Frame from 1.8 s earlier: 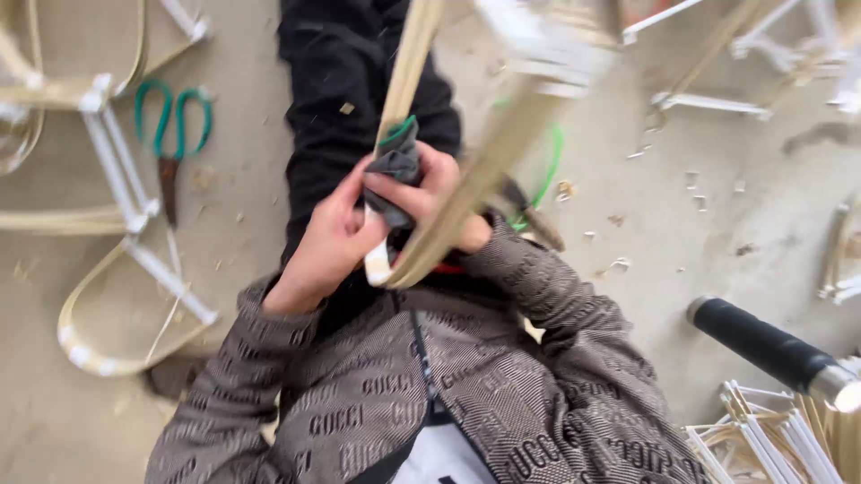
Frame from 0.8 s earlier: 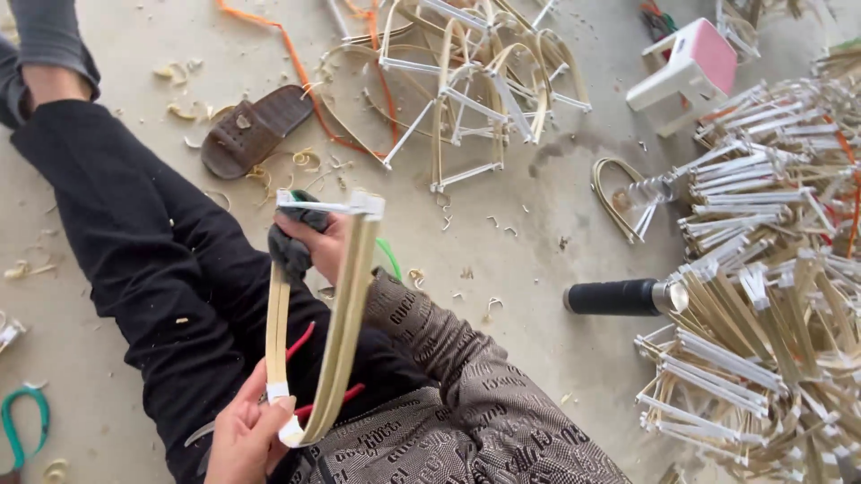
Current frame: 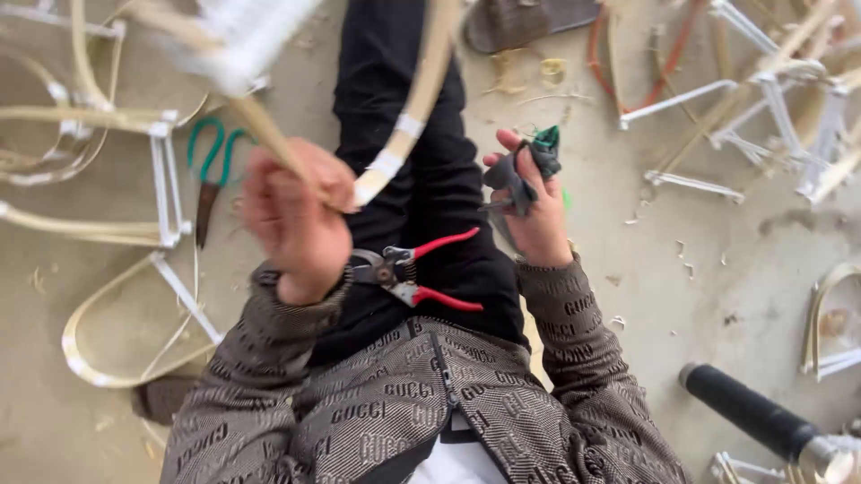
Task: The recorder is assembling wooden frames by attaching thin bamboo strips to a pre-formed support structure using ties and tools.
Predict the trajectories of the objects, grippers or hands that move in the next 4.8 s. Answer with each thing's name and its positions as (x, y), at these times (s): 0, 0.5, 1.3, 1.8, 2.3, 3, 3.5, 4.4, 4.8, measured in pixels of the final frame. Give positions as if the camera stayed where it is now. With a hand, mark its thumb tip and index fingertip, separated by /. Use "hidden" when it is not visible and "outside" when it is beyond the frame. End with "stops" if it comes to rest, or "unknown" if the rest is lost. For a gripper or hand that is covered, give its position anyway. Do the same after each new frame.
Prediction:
U-shaped bamboo frame with white crossbar: (316, 87) (496, 188) (394, 154) (534, 166) (489, 170) (411, 199) (332, 248) (331, 189) (419, 311)
gray cloth glove with green trim: (525, 168) (457, 173) (465, 190) (453, 178) (480, 148) (499, 153) (498, 154) (439, 136) (439, 136)
red-handled pruning shears: (410, 272) (410, 272) (410, 272) (410, 272) (410, 272) (410, 272) (410, 272) (478, 222) (459, 175)
left hand: (289, 181)/(310, 168) (418, 261)/(422, 249) (354, 224)/(375, 223) (450, 256)/(464, 247) (422, 251)/(437, 250) (379, 262)/(377, 202) (267, 144)/(247, 103) (319, 287)/(300, 198) (426, 222)/(427, 180)
right hand: (522, 154)/(501, 140) (425, 170)/(440, 152) (441, 194)/(435, 185) (432, 181)/(431, 158) (458, 158)/(460, 149) (473, 152)/(474, 137) (459, 165)/(467, 115) (481, 251)/(467, 206) (446, 233)/(442, 183)

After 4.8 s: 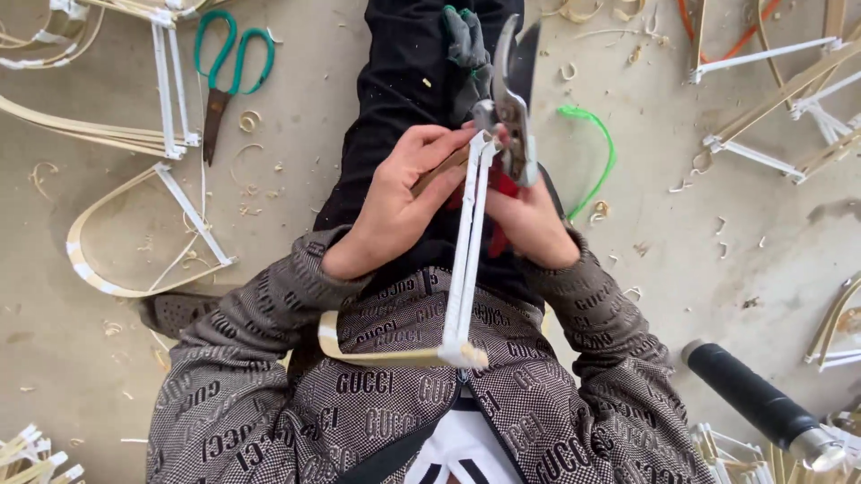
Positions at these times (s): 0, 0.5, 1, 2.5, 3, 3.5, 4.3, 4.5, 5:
U-shaped bamboo frame with white crossbar: (437, 276) (417, 311) (392, 289) hidden hidden hidden hidden hidden hidden
U-shaped bamboo frame with white crossbar: (87, 81) (87, 81) (87, 81) hidden (281, 158) (432, 206) (423, 234) (431, 235) (411, 226)
gray cloth glove with green trim: (467, 56) (467, 56) (467, 56) (467, 56) (467, 56) (493, 77) (412, 263) (425, 317) (407, 248)
red-handled pruning shears: (511, 128) (528, 185) (555, 163) (443, 202) stops
left hand: (460, 177)/(469, 127) (457, 174)/(475, 146) (422, 166)/(439, 141) unknown
right hand: (474, 191)/(479, 131) (578, 183)/(588, 143) (518, 188)/(533, 134) (625, 80)/(617, 66) (459, 117)/(457, 76) (485, 98)/(497, 55) (414, 272)/(394, 259) (430, 313)/(414, 305) (409, 258)/(389, 243)

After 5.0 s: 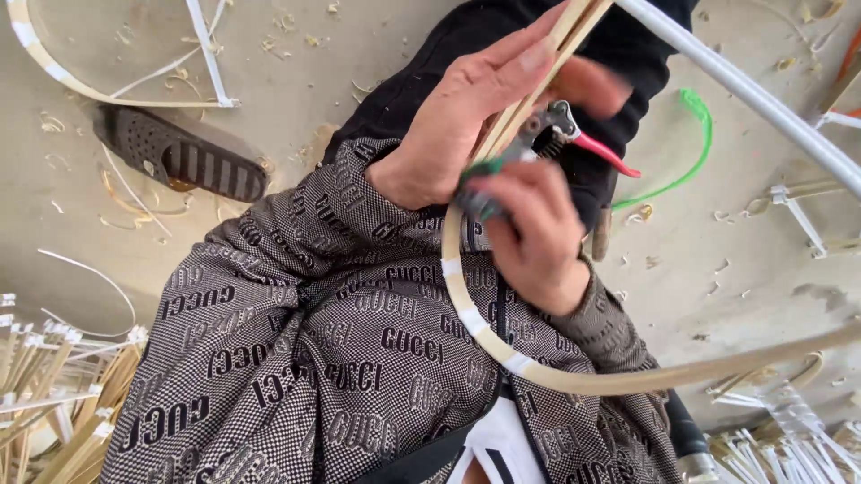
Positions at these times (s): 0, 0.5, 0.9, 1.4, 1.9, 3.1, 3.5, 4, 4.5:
U-shaped bamboo frame with white crossbar: (619, 215) (623, 211) (643, 222) (685, 254) (691, 259) (739, 296) (757, 287) (747, 302) (747, 301)
gray cloth glove with green trim: (484, 188) (576, 203) (470, 245) (598, 159) (495, 195) (585, 115) (608, 121) (598, 127) (584, 137)
left hand: (530, 53)/(588, 2) (534, 54)/(572, 45) (551, 69)/(594, 34) (556, 71)/(598, 6) (553, 88)/(592, 14) (558, 153)/(588, 74) (566, 164)/(606, 94) (568, 161)/(601, 89) (559, 163)/(593, 75)
right hand: (491, 206)/(487, 181) (581, 207)/(583, 194) (483, 247)/(474, 225) (581, 160)/(601, 140) (500, 205)/(497, 185) (586, 112)/(630, 83) (622, 122)/(643, 89) (605, 133)/(628, 102) (590, 137)/(606, 106)

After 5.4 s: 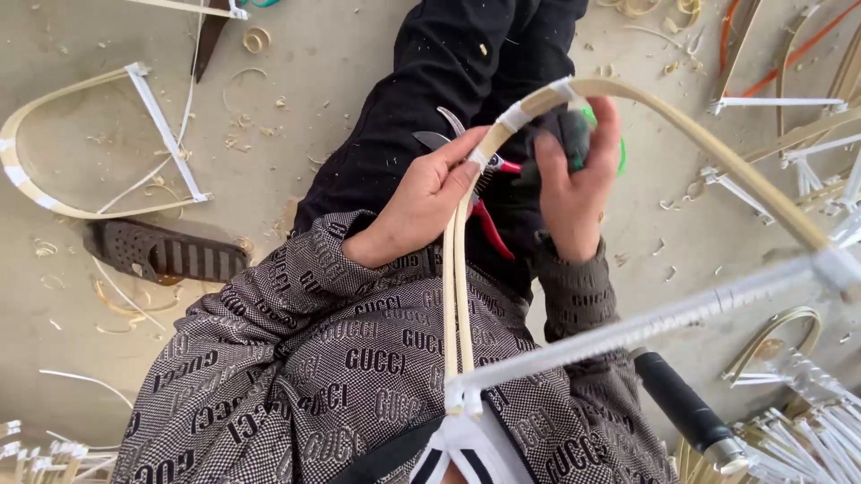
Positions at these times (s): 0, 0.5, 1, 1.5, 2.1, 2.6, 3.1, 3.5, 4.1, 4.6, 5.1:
U-shaped bamboo frame with white crossbar: (605, 229) (658, 229) (650, 207) (649, 174) (646, 179) (639, 186) (652, 151) (646, 176) (610, 221) (613, 239) (610, 225)
gray cloth glove with green trim: (562, 140) (526, 141) (524, 143) (528, 149) (522, 166) (533, 158) (564, 157) (632, 96) (589, 124) (594, 130) (612, 111)
left hand: (474, 164)/(489, 122) (482, 175)/(495, 107) (480, 186)/(492, 112) (496, 193)/(511, 172) (489, 192)/(511, 166) (484, 163)/(504, 118) (477, 179)/(499, 138) (468, 216)/(491, 171) (473, 201)/(497, 185) (475, 217)/(504, 188) (487, 208)/(505, 174)
right hand: (547, 135)/(572, 104) (503, 134)/(518, 131) (517, 130)/(525, 124) (507, 153)/(517, 135) (509, 160)/(510, 141) (527, 152)/(530, 113) (548, 140)/(543, 123) (607, 80)/(610, 85) (567, 117)/(568, 113) (619, 98)/(605, 105) (581, 115)/(583, 101)

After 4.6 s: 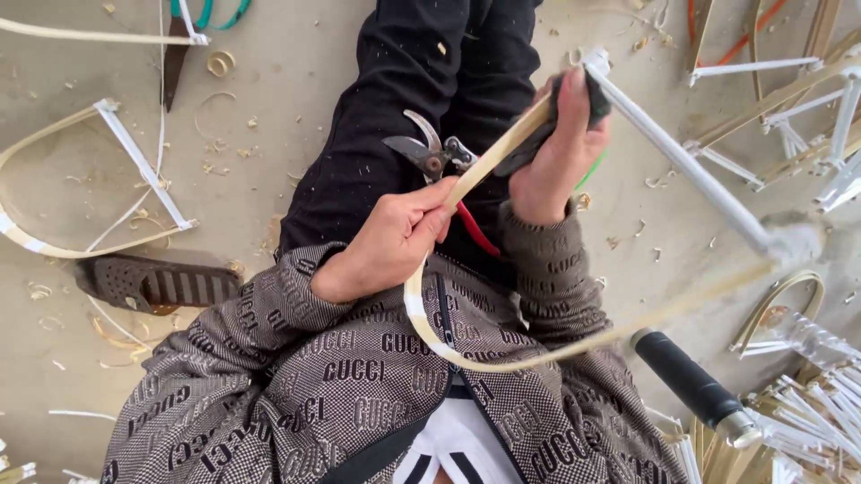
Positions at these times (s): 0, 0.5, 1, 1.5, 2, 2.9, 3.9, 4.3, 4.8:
U-shaped bamboo frame with white crossbar: (585, 222) (579, 208) (597, 183) (605, 179) (535, 202) (351, 273) (379, 311) (368, 321) (364, 293)
gray cloth glove with green trim: (558, 114) (575, 92) (477, 167) (470, 167) (576, 86) (479, 68) stops
red-handled pruning shears: (451, 172) (451, 172) (451, 172) (451, 172) (451, 172) (445, 170) (495, 180) (472, 197) (510, 142)
left hand: (446, 214)/(472, 182) (454, 204)/(472, 168) (446, 209)/(453, 135) (454, 221)/(449, 125) (411, 226)/(427, 147) (383, 132)/(408, 107) (425, 172)/(446, 154) (426, 183)/(450, 159) (396, 136)/(418, 120)
right hand: (574, 79)/(563, 87) (540, 100)/(542, 86) (456, 158)/(472, 139) (456, 166)/(467, 125) (548, 72)/(565, 60) (443, 218)/(456, 129) (508, 202)/(508, 128) (486, 219)/(480, 142) (490, 155)/(505, 140)

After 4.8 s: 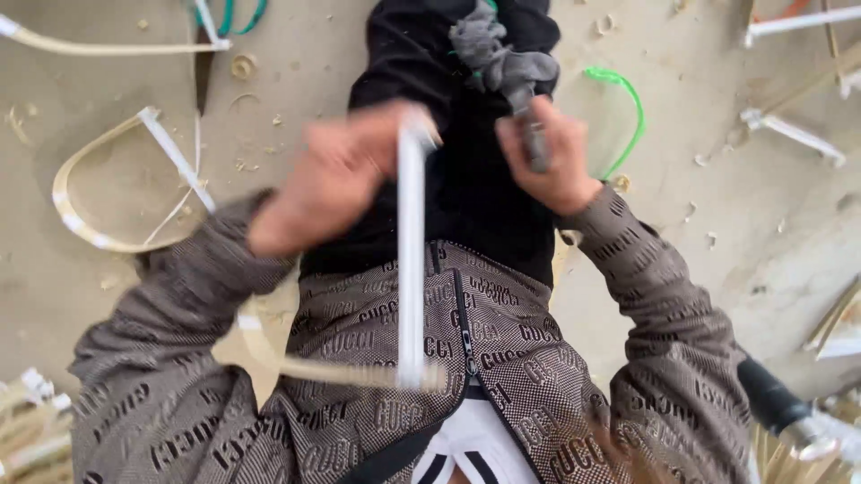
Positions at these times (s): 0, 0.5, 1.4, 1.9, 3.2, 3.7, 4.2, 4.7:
U-shaped bamboo frame with white crossbar: (370, 289) (467, 226) (402, 289) (392, 281) (425, 72) hidden hidden hidden
U-shaped bamboo frame with white crossbar: (114, 27) (114, 27) (114, 27) (114, 27) (114, 27) (144, 44) (153, 88) hidden
gray cloth glove with green trim: (498, 56) (498, 56) (498, 56) (498, 56) (498, 56) (498, 56) (491, 72) (545, 69)
red-handled pruning shears: (530, 128) (545, 63) (513, 146) (550, 151) (484, 146) stops
left hand: (394, 132)/(415, 115) (384, 278)/(436, 184) (445, 142)/(466, 113) (432, 138)/(454, 115) (311, 18)/outside (125, 69)/(121, 65) (99, 9)/(143, 25) (356, 134)/(379, 81)
right hand: (503, 143)/(518, 127) (490, 115)/(494, 77) (547, 157)/(551, 95) (526, 166)/(536, 103) (464, 215)/(464, 140) (846, 97)/(819, 82) (474, 100)/(475, 42) (528, 73)/(548, 26)

